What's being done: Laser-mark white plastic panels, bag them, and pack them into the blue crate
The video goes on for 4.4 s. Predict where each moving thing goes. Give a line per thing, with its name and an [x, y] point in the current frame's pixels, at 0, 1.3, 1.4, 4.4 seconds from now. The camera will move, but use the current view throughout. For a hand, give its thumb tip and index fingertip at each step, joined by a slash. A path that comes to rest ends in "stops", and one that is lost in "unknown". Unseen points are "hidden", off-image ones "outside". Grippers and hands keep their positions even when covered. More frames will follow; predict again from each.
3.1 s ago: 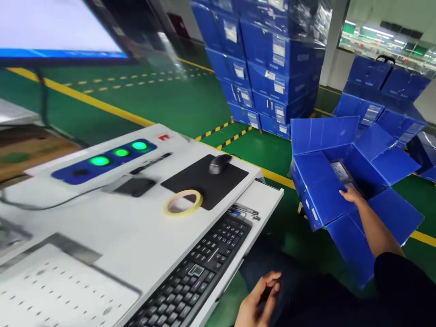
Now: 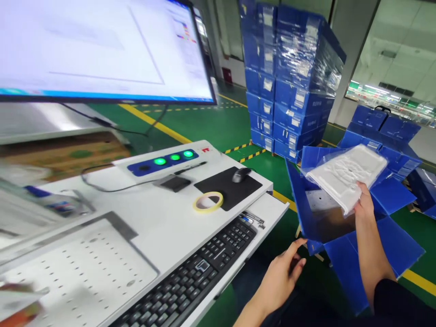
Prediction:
white plastic vented panel: hidden outside [208, 270] outside
clear plastic bag: hidden outside outside [311, 247]
blue crate with flaps: [344, 213] [287, 242] stops

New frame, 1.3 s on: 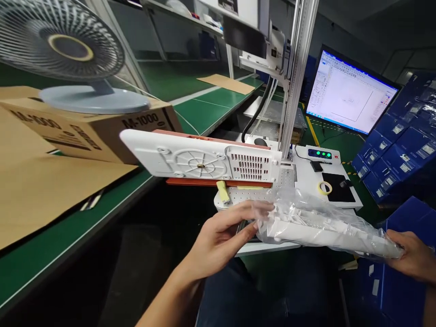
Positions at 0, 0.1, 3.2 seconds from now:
white plastic vented panel: [327, 232] [330, 231] [267, 326]
clear plastic bag: [317, 223] [318, 221] [377, 302]
left hand: [257, 222]/[265, 225] [254, 234]/[252, 248] [236, 305]/[225, 306]
right hand: [382, 257]/[386, 258] [381, 255]/[385, 256] [328, 267]/[335, 279]

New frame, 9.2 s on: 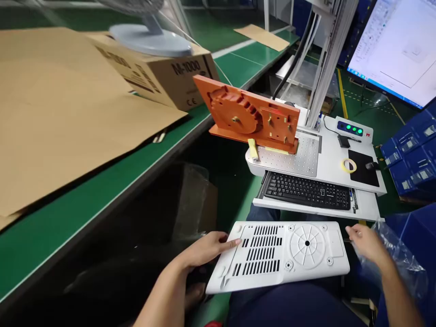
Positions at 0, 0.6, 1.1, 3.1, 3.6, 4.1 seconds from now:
white plastic vented panel: [283, 253] [294, 267] [407, 232] [198, 144] [236, 109] [240, 108]
clear plastic bag: [399, 259] [379, 286] outside [343, 197] [333, 185] [323, 184]
left hand: [245, 245]/[235, 248] [223, 245]/[221, 232] [246, 210]/[244, 199] [185, 178]/[140, 152] [200, 112]/[190, 104] [204, 112]/[191, 102]
right hand: [346, 226]/[349, 234] [357, 241]/[358, 236] outside [324, 158]/[332, 156] [301, 143]/[308, 144] [298, 139]/[303, 139]

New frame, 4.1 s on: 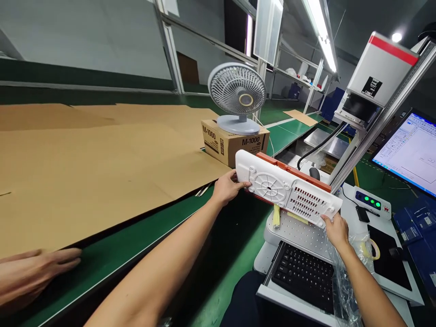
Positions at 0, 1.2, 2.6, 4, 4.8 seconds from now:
clear plastic bag: [351, 282] [347, 295] outside outside outside
right hand: [325, 216]/[329, 214] [324, 211]/[329, 209] [377, 253]/[376, 249] [351, 320]/[343, 296] [353, 319]/[348, 310]

